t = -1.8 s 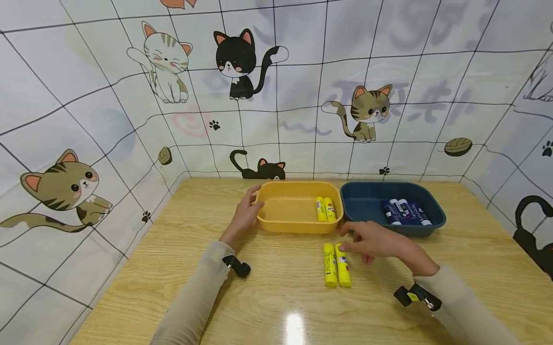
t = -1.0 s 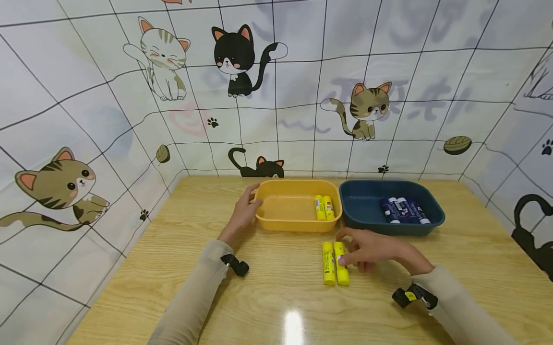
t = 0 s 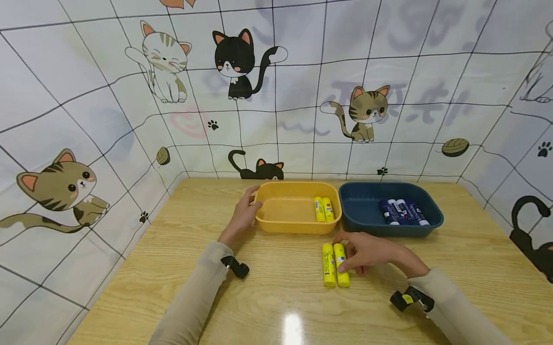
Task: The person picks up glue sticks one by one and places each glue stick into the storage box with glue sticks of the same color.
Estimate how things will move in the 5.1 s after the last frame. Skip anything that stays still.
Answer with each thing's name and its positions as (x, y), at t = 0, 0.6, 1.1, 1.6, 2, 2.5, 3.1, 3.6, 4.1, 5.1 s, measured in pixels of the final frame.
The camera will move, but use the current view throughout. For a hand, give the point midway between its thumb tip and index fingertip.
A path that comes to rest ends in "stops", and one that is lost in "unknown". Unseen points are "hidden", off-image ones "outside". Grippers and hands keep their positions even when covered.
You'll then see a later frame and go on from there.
yellow glue stick: (341, 265) (341, 265) (341, 264) (343, 261) (345, 253) (345, 249) (345, 249) (343, 244) (342, 240) (323, 204)
right hand: (338, 257) (340, 258) (340, 258) (342, 255) (344, 249) (344, 248) (344, 246) (343, 242) (342, 237) (325, 200)

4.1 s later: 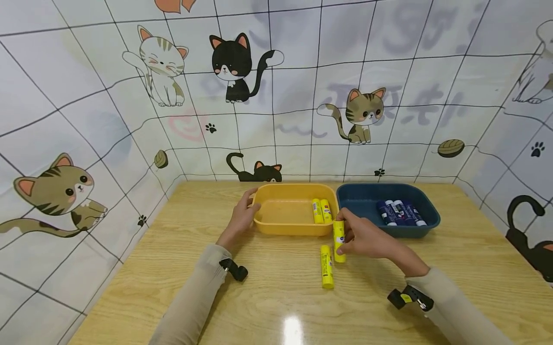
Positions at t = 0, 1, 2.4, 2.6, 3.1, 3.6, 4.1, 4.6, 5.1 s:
yellow glue stick: (340, 241) (320, 205) (307, 200) (308, 201) (309, 205) (309, 208) stops
right hand: (340, 238) (322, 201) (308, 191) (308, 193) (309, 196) (310, 201) (311, 206) (311, 204) (307, 193)

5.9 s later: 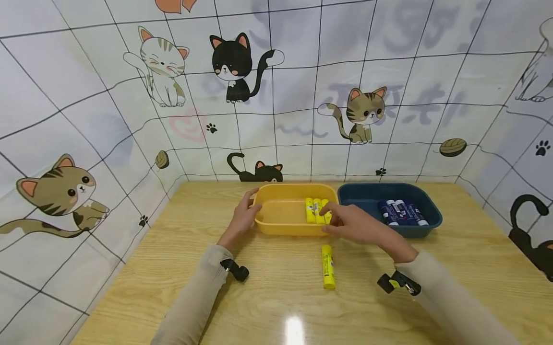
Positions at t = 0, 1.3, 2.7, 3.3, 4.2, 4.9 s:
yellow glue stick: (327, 267) (327, 267) (328, 262) (329, 257) (329, 251) (330, 240)
right hand: (325, 224) (330, 255) (328, 256) (328, 251) (327, 247) (330, 235)

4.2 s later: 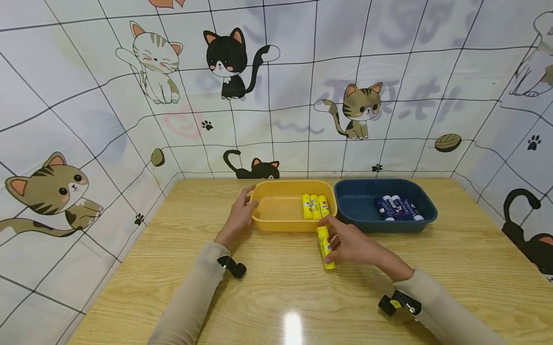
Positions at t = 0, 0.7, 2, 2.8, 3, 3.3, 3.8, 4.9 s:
yellow glue stick: (326, 247) (327, 237) (309, 189) (300, 181) (299, 183) (299, 188) (298, 196) (298, 207)
right hand: (324, 243) (327, 231) (309, 184) (300, 177) (299, 179) (299, 183) (298, 190) (299, 201)

